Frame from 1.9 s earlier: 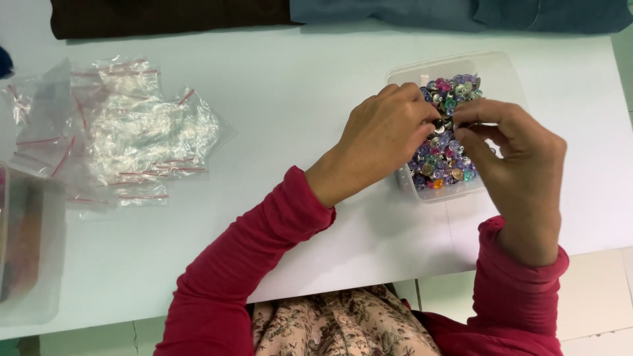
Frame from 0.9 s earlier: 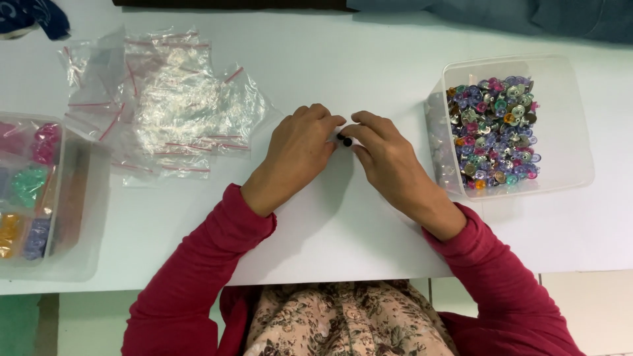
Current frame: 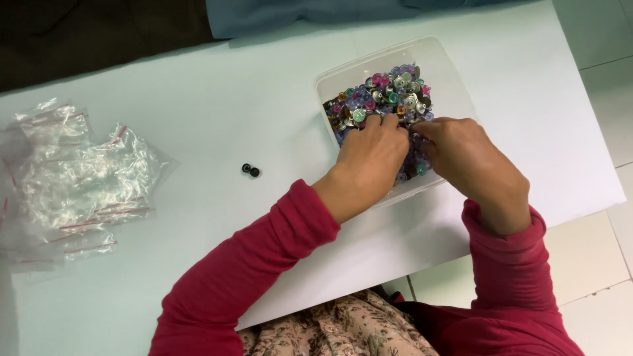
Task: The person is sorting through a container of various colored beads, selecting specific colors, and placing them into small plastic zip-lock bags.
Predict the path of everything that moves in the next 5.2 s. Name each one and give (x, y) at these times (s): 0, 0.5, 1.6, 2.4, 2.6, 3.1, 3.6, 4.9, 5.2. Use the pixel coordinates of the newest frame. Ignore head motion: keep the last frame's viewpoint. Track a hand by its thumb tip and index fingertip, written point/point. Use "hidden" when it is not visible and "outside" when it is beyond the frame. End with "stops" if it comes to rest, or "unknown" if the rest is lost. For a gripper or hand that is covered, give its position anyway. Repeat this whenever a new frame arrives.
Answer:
left hand: (382, 165)/(393, 144) (341, 142)/(359, 148) (344, 110)/(357, 106) (358, 123)/(358, 124) (350, 128)/(355, 142) (354, 131)/(346, 142) (356, 133)/(348, 139) (349, 126)/(352, 131) (345, 146)/(346, 132)
right hand: (432, 142)/(413, 130) (433, 132)/(409, 132) (407, 104)/(379, 96) (394, 133)/(384, 131) (392, 133)/(379, 133) (395, 124)/(386, 128) (417, 137)/(410, 150) (385, 133)/(377, 130) (362, 140)/(360, 122)

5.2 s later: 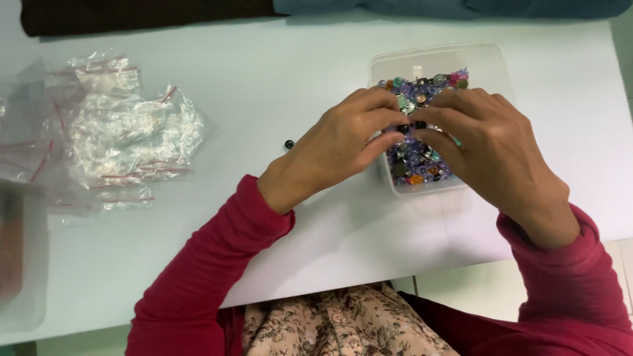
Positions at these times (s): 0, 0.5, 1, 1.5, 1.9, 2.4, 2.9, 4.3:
small black button: (404, 129) (279, 157) (290, 161) stops
small black button: (420, 125) (312, 153) (296, 151) (304, 151) stops
left hand: (403, 136)/(405, 122) (279, 163)/(277, 154) (282, 152)/(281, 143) (411, 126)/(414, 133) (396, 107)/(409, 114) (411, 97)/(427, 95) (413, 96)/(432, 95) (427, 89)/(442, 88)
right hand: (417, 133)/(419, 115) (306, 158)/(307, 148) (303, 166)/(295, 152) (486, 95)/(460, 89) (475, 121)/(431, 105) (456, 133)/(418, 130) (431, 150)/(410, 140) (485, 141)/(479, 148)

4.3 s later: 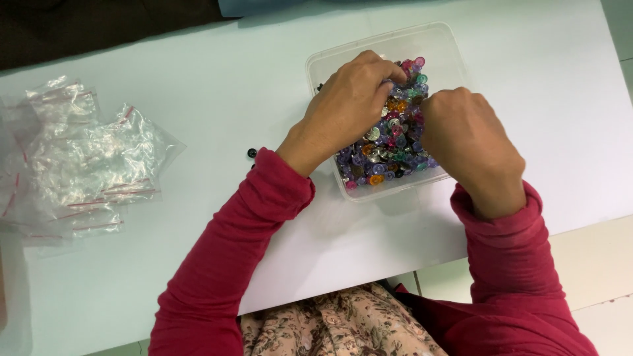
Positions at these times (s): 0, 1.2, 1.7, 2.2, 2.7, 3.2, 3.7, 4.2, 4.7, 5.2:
small black button: hidden hidden (316, 160) (255, 177) (253, 168) hidden hidden hidden (255, 167) (255, 167)
left hand: (387, 84)/(404, 81) (389, 81)/(408, 77) (325, 168)/(324, 147) (254, 185)/(248, 164) (249, 178)/(248, 163) (348, 149)/(364, 143) (343, 139)/(368, 132) (348, 128)/(367, 103) (344, 146)/(346, 158) (346, 157)/(348, 150)
right hand: (459, 131)/(452, 139) (406, 103)/(391, 105) (326, 162)/(328, 151) (262, 178)/(247, 158) (263, 177)/(243, 155) (367, 179)/(357, 161) (427, 118)/(401, 110) (378, 140)/(369, 152) (382, 150)/(390, 168) (377, 135)/(390, 137)

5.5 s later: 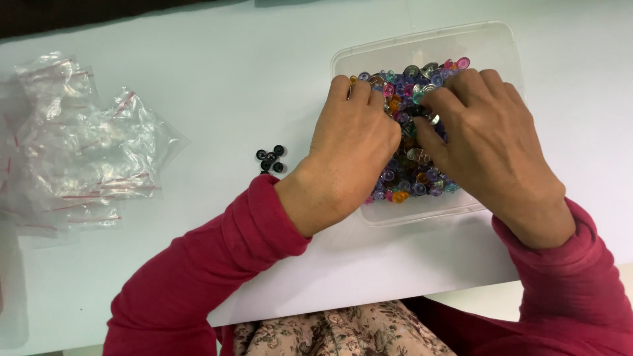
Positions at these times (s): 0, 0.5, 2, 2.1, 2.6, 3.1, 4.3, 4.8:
small black button: (413, 111) (408, 107) (268, 180) hidden hidden hidden hidden hidden
left hand: (360, 145)/(365, 157) (360, 134)/(375, 143) (259, 185)/(256, 167) (265, 176)/(263, 159) (332, 86)/(344, 96) (328, 90)/(338, 98) (352, 119)/(365, 122) (363, 143)/(355, 140)
right hand: (419, 118)/(432, 102) (408, 115)/(419, 99) (281, 184)/(285, 182) (286, 195)/(289, 189) (365, 102)/(376, 117) (360, 112)/(366, 122) (437, 145)/(419, 135) (422, 143)/(418, 120)

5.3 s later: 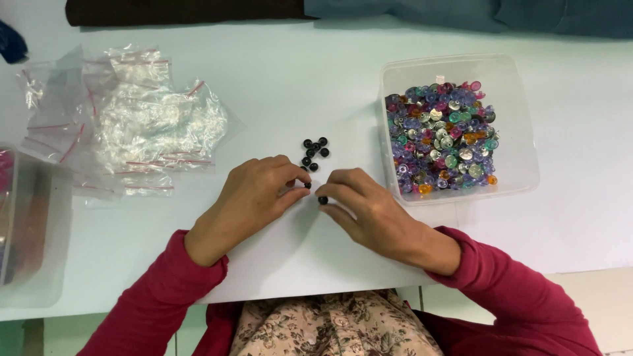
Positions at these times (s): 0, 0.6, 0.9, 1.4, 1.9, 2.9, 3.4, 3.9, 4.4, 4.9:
small black button: (307, 184) (313, 168) (313, 168) hidden hidden hidden hidden (298, 163) stops
small black button: (323, 200) (327, 166) (328, 164) hidden hidden (302, 170) stops
small clear zip-lock bag: hidden hidden hidden (176, 111) (173, 106) (273, 173) (287, 185) (288, 195) (281, 197) (272, 173)
left hand: (303, 193)/(305, 181) (313, 174)/(317, 163) (311, 173)/(315, 157) (244, 126)/(246, 118) (202, 108)/(203, 108) (283, 168)/(280, 175) (293, 176)/(279, 184) (300, 188)/(284, 197) (310, 219)/(300, 160) (300, 192)/(288, 142)
right hand: (323, 203)/(317, 190) (330, 170)/(327, 158) (329, 167)/(326, 152) (271, 143)/(260, 134) (245, 117)/(248, 121) (315, 173)/(306, 169) (300, 191)/(292, 187) (280, 218)/(281, 204) (290, 216)/(294, 206) (336, 150)/(319, 140)

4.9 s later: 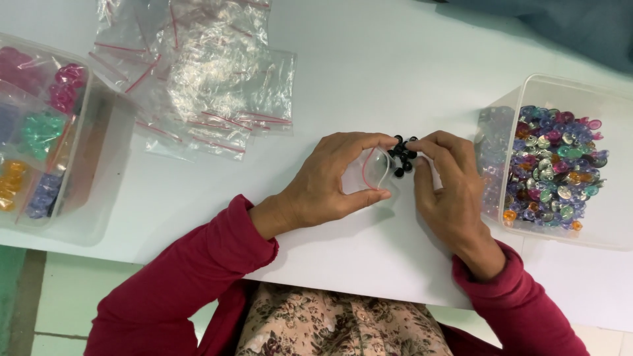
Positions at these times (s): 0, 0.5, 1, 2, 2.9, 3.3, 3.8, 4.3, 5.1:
small black button: (391, 164) (391, 164) (391, 164) (391, 164) (391, 164) (391, 164) (399, 171) (407, 179) hidden
small clear zip-lock bag: (368, 169) (368, 169) (368, 171) (350, 141) (372, 180) (362, 163) (366, 165) (374, 177) (351, 151)
left hand: (388, 195)/(393, 140) (385, 190)/(390, 142) (384, 192)/(391, 145) (375, 163)/(358, 107) (392, 197)/(402, 156) (388, 193)/(386, 132) (387, 187)/(390, 137) (393, 204)/(400, 147) (380, 174)/(372, 114)
right hand: (426, 157)/(415, 142) (410, 164)/(414, 143) (418, 158)/(412, 149) (403, 166)/(407, 150) (399, 185)/(402, 178) (413, 162)/(417, 142) (388, 170)/(389, 154) (407, 177)/(409, 165) (411, 150)/(405, 134)

